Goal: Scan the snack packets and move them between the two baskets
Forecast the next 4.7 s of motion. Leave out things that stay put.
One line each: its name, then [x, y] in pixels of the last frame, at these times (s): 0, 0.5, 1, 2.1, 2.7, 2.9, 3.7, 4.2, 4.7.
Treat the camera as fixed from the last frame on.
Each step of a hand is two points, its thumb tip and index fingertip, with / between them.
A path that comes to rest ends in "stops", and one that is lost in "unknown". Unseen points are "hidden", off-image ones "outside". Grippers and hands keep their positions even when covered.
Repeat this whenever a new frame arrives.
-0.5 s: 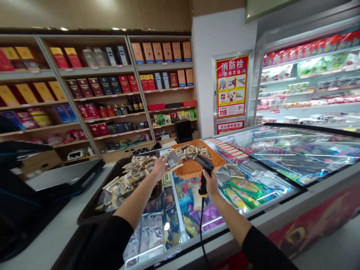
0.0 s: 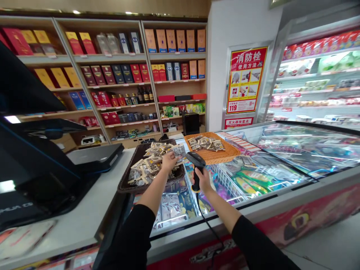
black handheld barcode scanner: [196, 163] [187, 164] [184, 164] [218, 146] [237, 149] [235, 148] [232, 149] [210, 152] [206, 156]
left hand: [183, 157]/[180, 153] [178, 157]/[180, 151] [179, 158]/[181, 152] [161, 161]/[168, 154] [213, 146]/[217, 143] unknown
right hand: [194, 168]/[193, 170] [185, 170]/[185, 173] [182, 169]/[182, 174] [217, 150]/[216, 154] [235, 149]/[233, 153] [234, 150]/[230, 153] [230, 150]/[227, 155] [209, 159]/[208, 164] [206, 162]/[204, 168]

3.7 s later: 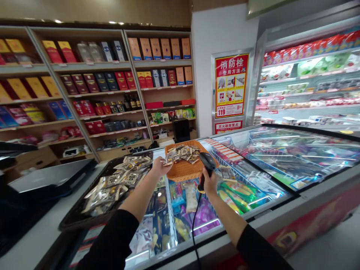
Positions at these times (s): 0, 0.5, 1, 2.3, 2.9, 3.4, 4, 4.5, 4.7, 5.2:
black handheld barcode scanner: [207, 164] [182, 170] [176, 176] [202, 166] [210, 163] [207, 163] [174, 179] [176, 179] [180, 176] [204, 164]
small clear and gold snack packet: [169, 160] [162, 160] [162, 164] hidden hidden hidden hidden hidden hidden hidden
small clear and gold snack packet: hidden hidden hidden hidden [186, 150] [177, 151] [159, 163] [163, 164] [155, 159] hidden
left hand: [167, 157]/[168, 154] [163, 167]/[160, 163] [165, 170]/[160, 169] [152, 167]/[153, 159] [187, 155]/[186, 150] [181, 154]/[179, 152] [162, 162]/[161, 161] [161, 163]/[160, 160] [154, 164]/[157, 158] [167, 163]/[172, 157]
right hand: [204, 167]/[203, 171] [179, 178]/[180, 184] [173, 184]/[173, 190] [199, 168]/[199, 170] [207, 164]/[206, 171] [204, 166]/[204, 173] [174, 189]/[176, 191] [175, 188]/[178, 192] [179, 183]/[182, 189] [201, 167]/[203, 173]

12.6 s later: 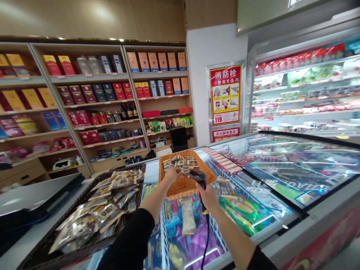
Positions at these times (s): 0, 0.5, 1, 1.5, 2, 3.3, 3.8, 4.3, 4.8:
black handheld barcode scanner: [199, 178] [203, 175] [183, 183] [168, 196] [169, 196] [193, 180] [195, 181] [194, 180] [180, 183]
small clear and gold snack packet: hidden [186, 168] [154, 174] [153, 174] [147, 174] hidden hidden hidden hidden
small clear and gold snack packet: hidden hidden hidden hidden hidden [177, 170] [178, 184] [179, 172] [146, 179]
left hand: [181, 174]/[183, 171] [187, 173]/[186, 172] [155, 175]/[154, 174] [154, 177]/[152, 176] [149, 176]/[149, 172] [177, 177]/[178, 170] [174, 183]/[176, 178] [181, 171]/[177, 172] [148, 178]/[142, 179]
right hand: [196, 181]/[199, 188] [200, 178]/[201, 186] [181, 190]/[182, 193] [167, 207]/[170, 214] [169, 205]/[173, 212] [190, 184]/[192, 191] [193, 185]/[194, 190] [192, 184]/[194, 190] [178, 190]/[179, 195]

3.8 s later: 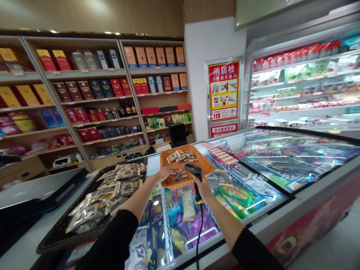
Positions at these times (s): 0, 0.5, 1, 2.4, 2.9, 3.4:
black handheld barcode scanner: [194, 172] [194, 171] [181, 172] [180, 178] [202, 169] [202, 170]
small clear and gold snack packet: [179, 175] [180, 164] [148, 170] [122, 175] hidden hidden
left hand: [175, 174]/[177, 170] [181, 163]/[177, 165] [150, 170]/[145, 170] [134, 184]/[136, 178] [185, 169]/[181, 170] unknown
right hand: [193, 175]/[193, 179] [192, 174]/[193, 180] [179, 179]/[180, 183] [178, 184]/[178, 185] [200, 172]/[201, 178] [199, 172]/[201, 179]

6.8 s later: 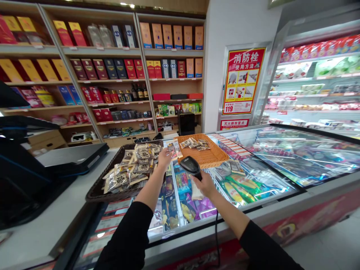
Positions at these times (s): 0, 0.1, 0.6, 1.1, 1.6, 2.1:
black handheld barcode scanner: [191, 167] [191, 166] [199, 161] [206, 160] [214, 155] [214, 153]
small clear and gold snack packet: [174, 150] [172, 149] [164, 143] [142, 149] hidden hidden
left hand: [174, 151]/[174, 149] [174, 150]/[174, 149] [163, 150]/[164, 142] [154, 156]/[151, 147] [191, 150]/[192, 145] [196, 148]/[197, 146]
right hand: [191, 177]/[192, 178] [192, 176]/[192, 178] [199, 169]/[200, 174] [204, 165]/[205, 170] [213, 158]/[214, 164] [211, 156]/[212, 162]

